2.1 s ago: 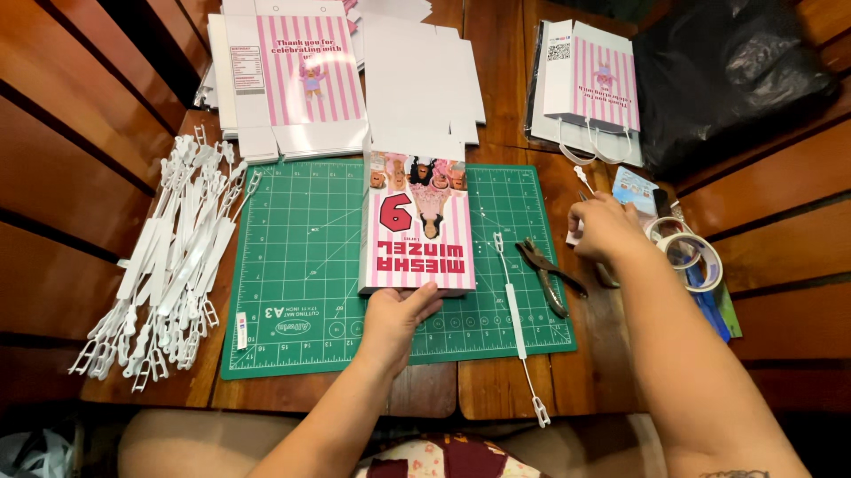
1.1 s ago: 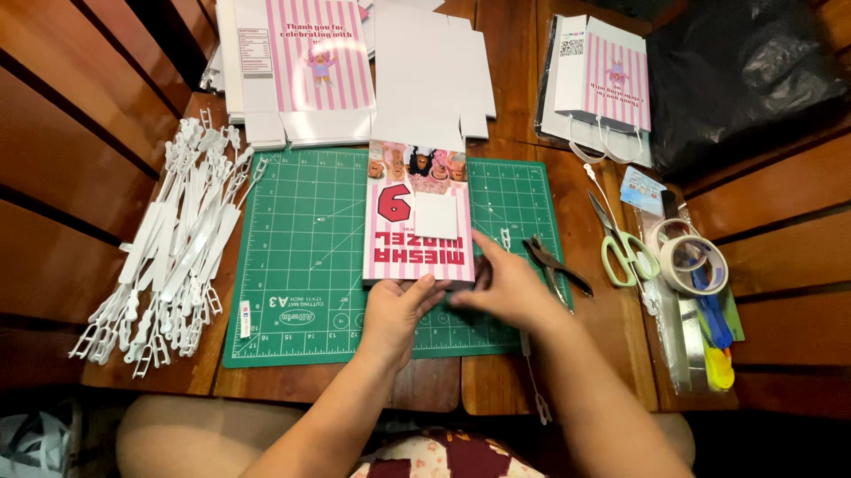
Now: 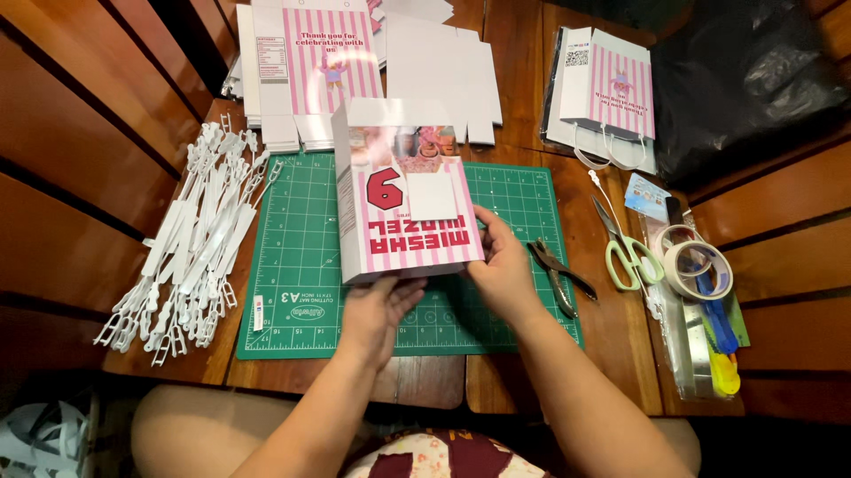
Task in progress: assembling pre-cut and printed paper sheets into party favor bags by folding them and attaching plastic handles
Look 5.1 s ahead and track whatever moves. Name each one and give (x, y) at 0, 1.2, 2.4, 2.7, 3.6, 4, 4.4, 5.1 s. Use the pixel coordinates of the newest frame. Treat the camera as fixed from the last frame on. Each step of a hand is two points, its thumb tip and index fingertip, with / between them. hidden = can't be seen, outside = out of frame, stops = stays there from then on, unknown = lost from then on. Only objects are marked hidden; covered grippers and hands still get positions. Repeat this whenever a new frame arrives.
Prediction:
small white card: (431, 197) (412, 199) (428, 194) stops
white plastic handle strip: hidden (538, 329) (465, 354) stops
left hand: (398, 271)/(399, 263) (416, 262)/(422, 256) (437, 258)/(432, 260) (435, 257)/(430, 258) (436, 258)/(425, 257) (438, 256)/(428, 251) (438, 269)/(432, 269) (444, 266)/(436, 269)
right hand: (461, 255)/(469, 205) (511, 257)/(514, 232) (455, 287)/(458, 287) (452, 293)/(457, 294) (445, 293)/(449, 292) (443, 283)/(447, 281) (434, 278)/(430, 286) (440, 279)/(434, 286)

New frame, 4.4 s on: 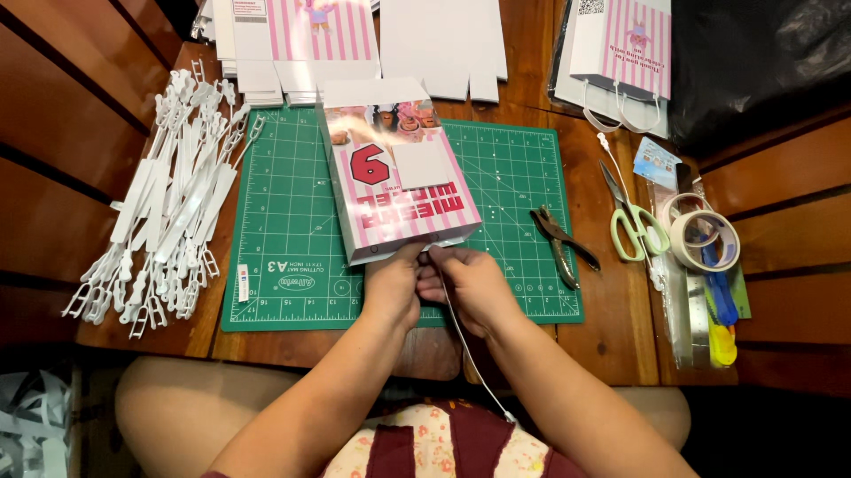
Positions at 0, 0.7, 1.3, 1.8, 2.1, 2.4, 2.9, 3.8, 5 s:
pink striped party bag with number 6: (398, 173) (398, 168) (400, 165) (400, 162) (402, 161) (401, 160) (394, 165) (397, 172) (417, 176)
small white card: (422, 165) (424, 163) (426, 163) (428, 162) (430, 163) (430, 162) (419, 165) (417, 168) (439, 169)
white plastic handle strip: (463, 339) (460, 340) (456, 337) (455, 340) (456, 340) (457, 340) (453, 342) (453, 344) (438, 348)
left hand: (434, 241)/(428, 240) (441, 238)/(433, 241) (438, 232)/(433, 246) (438, 234)/(432, 250) (438, 234)/(432, 251) (439, 229)/(433, 247) (439, 233)/(426, 251) (441, 234)/(429, 249) (385, 256)/(394, 244)
right hand: (430, 250)/(425, 258) (436, 251)/(430, 258) (435, 249)/(430, 258) (440, 251)/(433, 258) (439, 250)/(433, 257) (439, 247)/(432, 256) (434, 246)/(432, 259) (439, 251)/(434, 263) (407, 267)/(400, 275)

